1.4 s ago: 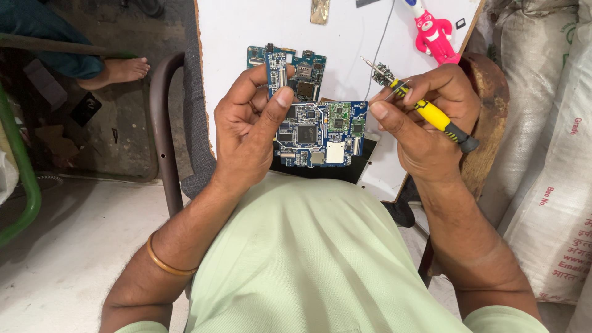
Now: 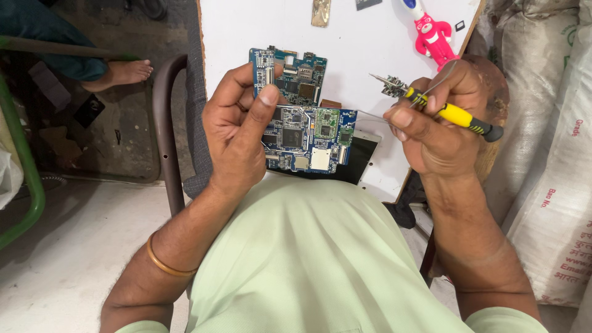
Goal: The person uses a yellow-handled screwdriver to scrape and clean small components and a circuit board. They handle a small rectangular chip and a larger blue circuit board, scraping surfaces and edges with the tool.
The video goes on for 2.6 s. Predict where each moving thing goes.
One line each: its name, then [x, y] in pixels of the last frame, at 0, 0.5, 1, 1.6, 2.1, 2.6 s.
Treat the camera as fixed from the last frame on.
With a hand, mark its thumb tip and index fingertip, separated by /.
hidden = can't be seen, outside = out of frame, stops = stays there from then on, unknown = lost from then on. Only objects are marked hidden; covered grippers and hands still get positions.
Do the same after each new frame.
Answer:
large blue circuit board: [303, 137] [306, 125] [335, 111] [344, 105] [346, 103] [338, 104]
yellow-handled screwdriver: [446, 111] [483, 91] [420, 112] [428, 104] [432, 103] [425, 100]
left hand: [271, 94]/[276, 76] [270, 92]/[269, 74] [284, 102]/[296, 82] [301, 115]/[309, 113] [303, 117]/[312, 110] [302, 112]/[304, 121]
right hand: [401, 111]/[435, 108] [449, 82]/[471, 85] [377, 109]/[406, 107] [386, 101]/[417, 98] [391, 97]/[420, 97] [397, 95]/[421, 92]

